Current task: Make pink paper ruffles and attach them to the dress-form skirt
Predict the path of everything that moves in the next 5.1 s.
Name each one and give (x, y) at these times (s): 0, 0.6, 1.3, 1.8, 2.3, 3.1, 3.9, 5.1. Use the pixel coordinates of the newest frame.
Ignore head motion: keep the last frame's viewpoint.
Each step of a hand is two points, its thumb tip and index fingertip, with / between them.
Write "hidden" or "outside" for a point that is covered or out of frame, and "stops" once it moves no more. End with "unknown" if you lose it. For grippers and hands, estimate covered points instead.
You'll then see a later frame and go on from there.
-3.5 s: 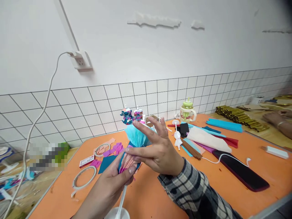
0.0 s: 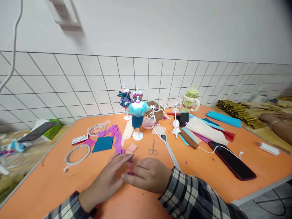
left hand: (129, 173)/(134, 159) (120, 180)/(123, 182) (122, 180)/(127, 177) (117, 176)/(120, 176) (119, 177)/(121, 176) (122, 176)/(119, 174) (117, 172)/(118, 168) (120, 173)/(119, 174)
right hand: (133, 177)/(124, 176) (138, 184)/(133, 176) (140, 174)/(141, 176) (143, 170)/(143, 171) (144, 169)/(143, 169) (142, 165)/(143, 166) stops

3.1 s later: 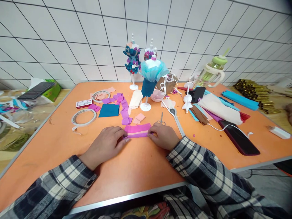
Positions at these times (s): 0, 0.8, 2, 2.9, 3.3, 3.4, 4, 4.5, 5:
left hand: (129, 140)/(126, 138) (124, 136)/(124, 133) (127, 137)/(126, 138) (126, 144)/(138, 139) (126, 144)/(136, 138) (126, 144)/(136, 139) (127, 144)/(136, 138) (125, 145)/(132, 138) (116, 148)/(120, 135)
right hand: (148, 133)/(149, 134) (148, 133)/(151, 134) (148, 134)/(151, 135) (149, 132)/(148, 126) (142, 150)/(140, 137) (146, 147)/(143, 136) (148, 145)/(145, 131) (141, 149)/(137, 138) (142, 147)/(139, 138)

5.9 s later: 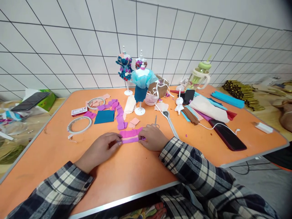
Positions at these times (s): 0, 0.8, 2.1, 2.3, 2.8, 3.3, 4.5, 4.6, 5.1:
pink and purple paper ruffle: (130, 136) (128, 135) (135, 134) (134, 134) (132, 135) (131, 135) (135, 143) (135, 146) (134, 145)
left hand: (123, 142)/(122, 142) (122, 141)/(121, 136) (130, 150)/(133, 140) (132, 152)/(136, 141) (116, 152)/(120, 143) (128, 146)/(128, 137) (129, 143)/(131, 140) (130, 144)/(130, 141) (131, 141)/(129, 138)
right hand: (139, 141)/(140, 140) (130, 152)/(126, 142) (140, 148)/(134, 140) (140, 147)/(134, 140) (141, 147)/(135, 140) (137, 136)/(137, 138) (140, 141)/(140, 143) (139, 142)/(139, 143) (141, 139)/(141, 140)

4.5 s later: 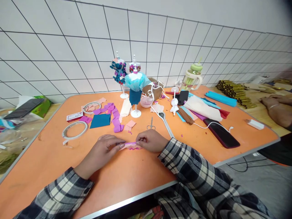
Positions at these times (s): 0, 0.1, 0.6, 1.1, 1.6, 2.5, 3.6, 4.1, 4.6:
pink and purple paper ruffle: (131, 146) (131, 149) (130, 148) (130, 148) (128, 149) (132, 154) (130, 143) (144, 145) (146, 140)
white tape roll: (75, 130) (75, 130) (75, 130) (75, 130) (75, 130) (75, 130) (75, 130) (76, 130) (93, 127)
left hand: (125, 146)/(127, 143) (125, 147)/(126, 144) (126, 144)/(125, 141) (124, 142)/(121, 144) (124, 146)/(122, 147) (126, 146)/(122, 147) (113, 138)/(113, 138) (76, 135)/(75, 137) (86, 131)/(94, 128)
right hand: (136, 144)/(137, 145) (135, 144)/(135, 146) (137, 142)/(137, 142) (139, 140)/(140, 140) (138, 142)/(136, 136) (132, 144)/(129, 144) (140, 140)/(136, 135) (150, 138)/(143, 134) (145, 126)/(140, 122)

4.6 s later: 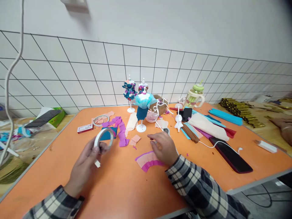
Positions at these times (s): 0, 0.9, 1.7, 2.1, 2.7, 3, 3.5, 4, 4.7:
white tape roll: (104, 141) (125, 146) (110, 147) (108, 148) (111, 151) (107, 154) (112, 159) (111, 152) (110, 144)
small metal scissors: (156, 140) (156, 140) (155, 139) (156, 137) (159, 135) (160, 131) (140, 158) (139, 163) (135, 168)
left hand: (98, 145)/(104, 141) (128, 153)/(128, 140) (116, 154)/(119, 144) (116, 149)/(116, 142) (117, 149)/(119, 142) (117, 149)/(116, 142) (123, 157)/(125, 154) unknown
right hand: (152, 142)/(147, 137) (131, 158)/(132, 158) (155, 141)/(157, 139) (155, 142)/(157, 136) (164, 137)/(162, 137) (163, 137)/(161, 137) (133, 161)/(141, 154) (131, 171)/(141, 161) (127, 175)/(133, 170)

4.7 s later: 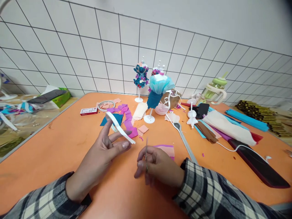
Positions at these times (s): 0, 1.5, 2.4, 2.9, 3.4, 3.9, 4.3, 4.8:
white tape roll: (115, 124) (120, 128) (119, 126) (120, 127) (120, 128) (119, 126) (118, 127) (121, 128)
small metal scissors: (146, 157) (141, 171) (142, 175) (143, 173) (142, 171) (142, 170) (142, 173) (143, 173)
left hand: (133, 142)/(116, 118) (133, 141)/(117, 124) (135, 144)/(115, 122) (138, 146)/(117, 124) (135, 146)/(118, 123) (132, 147)/(116, 122) (135, 142)/(115, 121) (138, 148)/(118, 124)
right hand: (132, 166)/(138, 161) (129, 191)/(132, 180) (129, 195)/(131, 185) (129, 189)/(131, 184) (128, 188)/(132, 183) (127, 187)/(130, 183) (128, 190)/(129, 184) (128, 191)/(130, 183)

